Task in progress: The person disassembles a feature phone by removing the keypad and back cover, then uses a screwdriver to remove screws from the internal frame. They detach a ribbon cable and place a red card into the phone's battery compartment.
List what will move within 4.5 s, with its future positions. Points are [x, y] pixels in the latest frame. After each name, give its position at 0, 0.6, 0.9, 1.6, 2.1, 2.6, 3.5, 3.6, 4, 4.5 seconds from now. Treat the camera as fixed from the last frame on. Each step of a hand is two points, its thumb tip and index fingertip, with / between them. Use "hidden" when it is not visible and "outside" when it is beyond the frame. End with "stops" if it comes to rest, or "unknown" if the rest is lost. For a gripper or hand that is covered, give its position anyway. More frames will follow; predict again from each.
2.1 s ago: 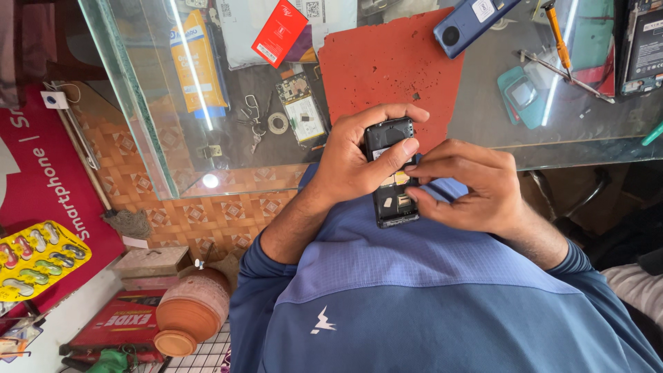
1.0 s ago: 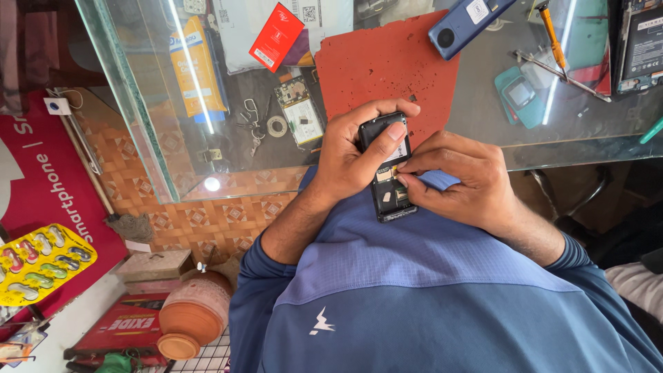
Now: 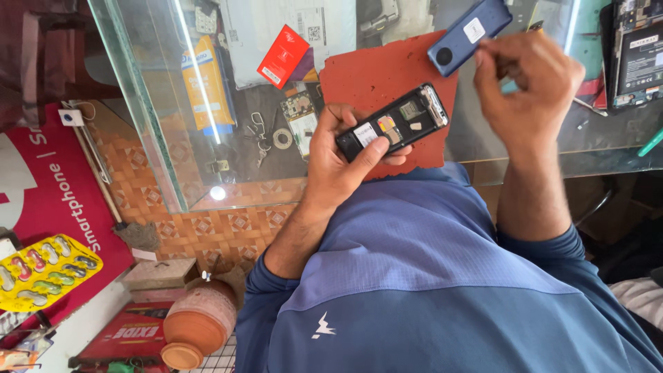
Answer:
feature phone body: [393, 124] [422, 120] [427, 149] [421, 145] [424, 142] stops
left hand: [381, 139]/[359, 115] [416, 153]/[414, 108] [420, 157]/[433, 119] [417, 157]/[419, 109] stops
right hand: [487, 54]/[489, 54] [433, 105]/[452, 101] [428, 109]/[448, 108] [445, 140]/[435, 123] [428, 140]/[438, 126] [441, 139]/[440, 121] [430, 133]/[433, 123] [431, 133]/[434, 123] [433, 133]/[432, 124] [438, 128]/[444, 114]

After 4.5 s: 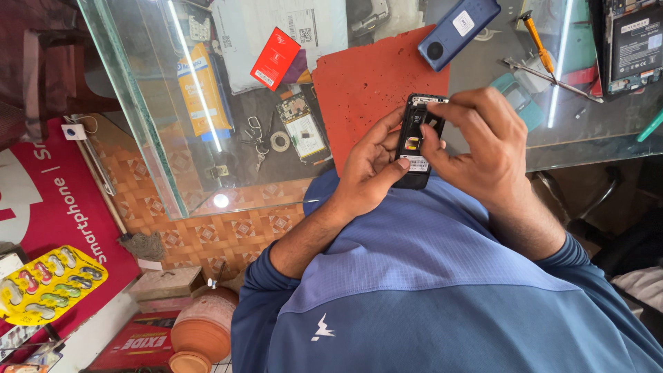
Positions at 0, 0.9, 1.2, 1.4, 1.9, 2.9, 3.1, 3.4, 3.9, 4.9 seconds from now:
feature phone body: [418, 141] [415, 136] [415, 136] [412, 135] [381, 116] [311, 152] [324, 140] [365, 121] [377, 114] [348, 99]
red phone battery: [276, 58] [276, 58] [276, 58] [276, 58] [276, 58] [304, 41] [392, 40] [432, 70] [383, 128] [350, 104]
left hand: [407, 160]/[408, 106] [405, 156]/[403, 102] [408, 157]/[402, 101] [406, 156]/[396, 99] [368, 133]/[361, 92] [278, 137]/[295, 112] [293, 120]/[330, 98] [335, 99]/[379, 99] [354, 91]/[390, 100] [321, 90]/[354, 68]
right hand: [428, 126]/[433, 111] [425, 124]/[424, 116] [419, 127]/[417, 118] [414, 129]/[414, 118] [466, 87]/[466, 78] [302, 59]/[295, 38] [407, 42]/[386, 39] [438, 85]/[427, 54] [394, 130]/[399, 100] [443, 62]/[444, 47]

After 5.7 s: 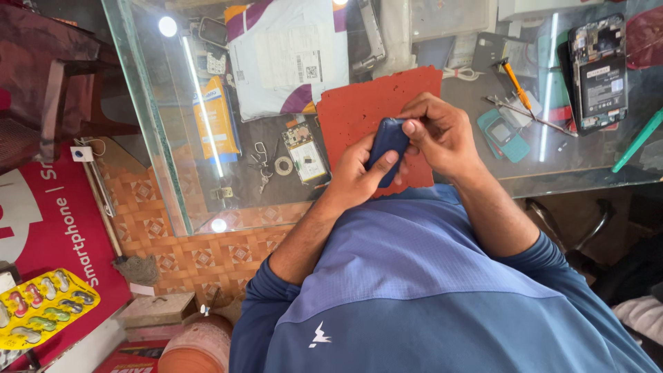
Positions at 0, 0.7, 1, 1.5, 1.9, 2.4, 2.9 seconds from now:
feature phone body: [386, 152] [385, 169] [390, 160] [398, 121] [398, 125] [393, 129] [351, 156]
blue phone back cover: [387, 150] [386, 167] [396, 161] hidden hidden hidden hidden
left hand: [394, 155]/[403, 143] [383, 195]/[397, 180] [386, 145]/[407, 157] [405, 142]/[405, 99] [405, 143]/[406, 102] [398, 147]/[402, 109] [362, 174]/[356, 135]
right hand: [405, 122]/[401, 121] [400, 160]/[380, 157] [427, 135]/[424, 97] [489, 107]/[522, 78] [499, 110]/[530, 86] [521, 111]/[526, 101] [551, 104]/[564, 88]

